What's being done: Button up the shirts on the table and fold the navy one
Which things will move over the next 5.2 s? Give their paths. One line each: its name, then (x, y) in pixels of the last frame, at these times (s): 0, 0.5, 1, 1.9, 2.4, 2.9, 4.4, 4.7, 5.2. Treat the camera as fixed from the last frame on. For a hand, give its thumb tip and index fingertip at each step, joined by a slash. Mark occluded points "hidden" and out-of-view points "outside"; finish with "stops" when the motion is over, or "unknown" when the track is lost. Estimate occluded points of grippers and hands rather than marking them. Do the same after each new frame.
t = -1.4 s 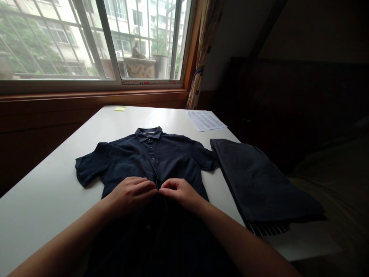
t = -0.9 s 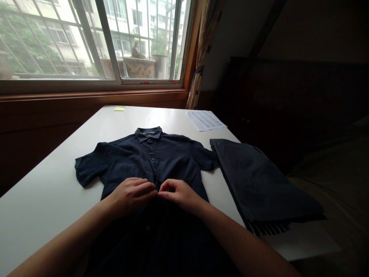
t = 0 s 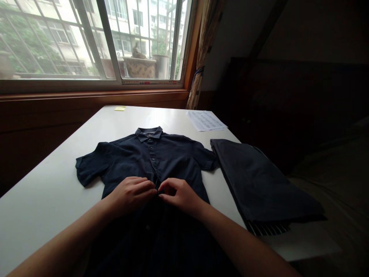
left hand: (153, 194)/(156, 194) (152, 195)/(155, 194) (152, 194)/(155, 194) (152, 195)/(155, 194) (151, 194)/(155, 193) (151, 194)/(154, 194) (134, 171)/(135, 162) (122, 164)/(120, 156) (113, 160)/(114, 157)
right hand: (160, 198)/(159, 193) (159, 195)/(159, 193) (159, 197)/(159, 194) (159, 196)/(159, 194) (160, 191)/(159, 192) (159, 194)/(159, 193) (185, 172)/(184, 165) (190, 169)/(189, 161) (190, 168)/(186, 158)

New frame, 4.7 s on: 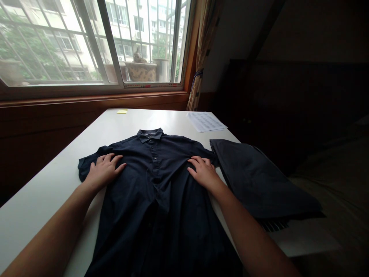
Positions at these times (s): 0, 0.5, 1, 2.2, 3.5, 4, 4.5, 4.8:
navy short-sleeved button-up shirt: (156, 180) (155, 180) (155, 173) (156, 174) (155, 171) (155, 170) stops
left hand: (125, 164)/(122, 157) (116, 161)/(117, 158) (119, 152)/(120, 149) (145, 187)/(144, 187) (147, 196)/(147, 197) (151, 194)/(154, 192) (159, 186)/(164, 183) (159, 181)/(158, 183)
right hand: (190, 169)/(189, 161) (190, 167)/(186, 158) (186, 159)/(183, 151) (156, 244)/(162, 231) (177, 219)/(174, 209) (174, 195)/(171, 186) (180, 195)/(178, 196) (176, 195)/(175, 197)

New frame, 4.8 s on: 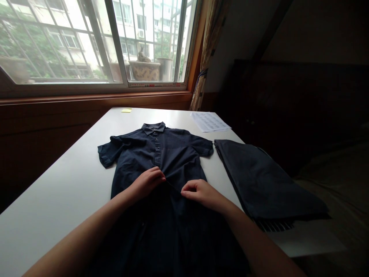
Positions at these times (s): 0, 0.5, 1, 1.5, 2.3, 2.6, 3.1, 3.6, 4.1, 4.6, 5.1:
left hand: (166, 179)/(165, 181) (163, 175)/(162, 179) (164, 175)/(162, 179) (164, 183)/(168, 180) (162, 184)/(164, 185) (161, 184)/(163, 185) (162, 185)/(163, 186) (150, 197)/(154, 194) (154, 193)/(157, 195) (159, 192)/(161, 191) (164, 193)/(164, 195)
right hand: (183, 194)/(181, 196) (171, 185)/(169, 188) (171, 184)/(171, 188) (173, 186)/(171, 187) (176, 183)/(176, 185) (173, 186)/(171, 184) (167, 197)/(167, 190) (170, 189)/(168, 190) stops

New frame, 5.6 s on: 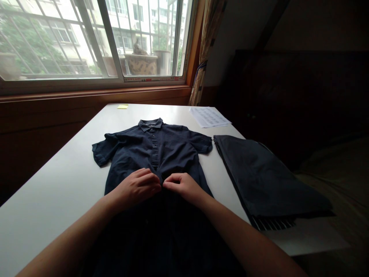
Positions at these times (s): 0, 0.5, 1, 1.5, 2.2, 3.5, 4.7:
left hand: (157, 189)/(159, 190) (157, 190)/(159, 190) (160, 189)/(160, 190) (158, 188)/(161, 188) (160, 190)/(164, 183) (159, 188)/(157, 191) (158, 185)/(156, 189)

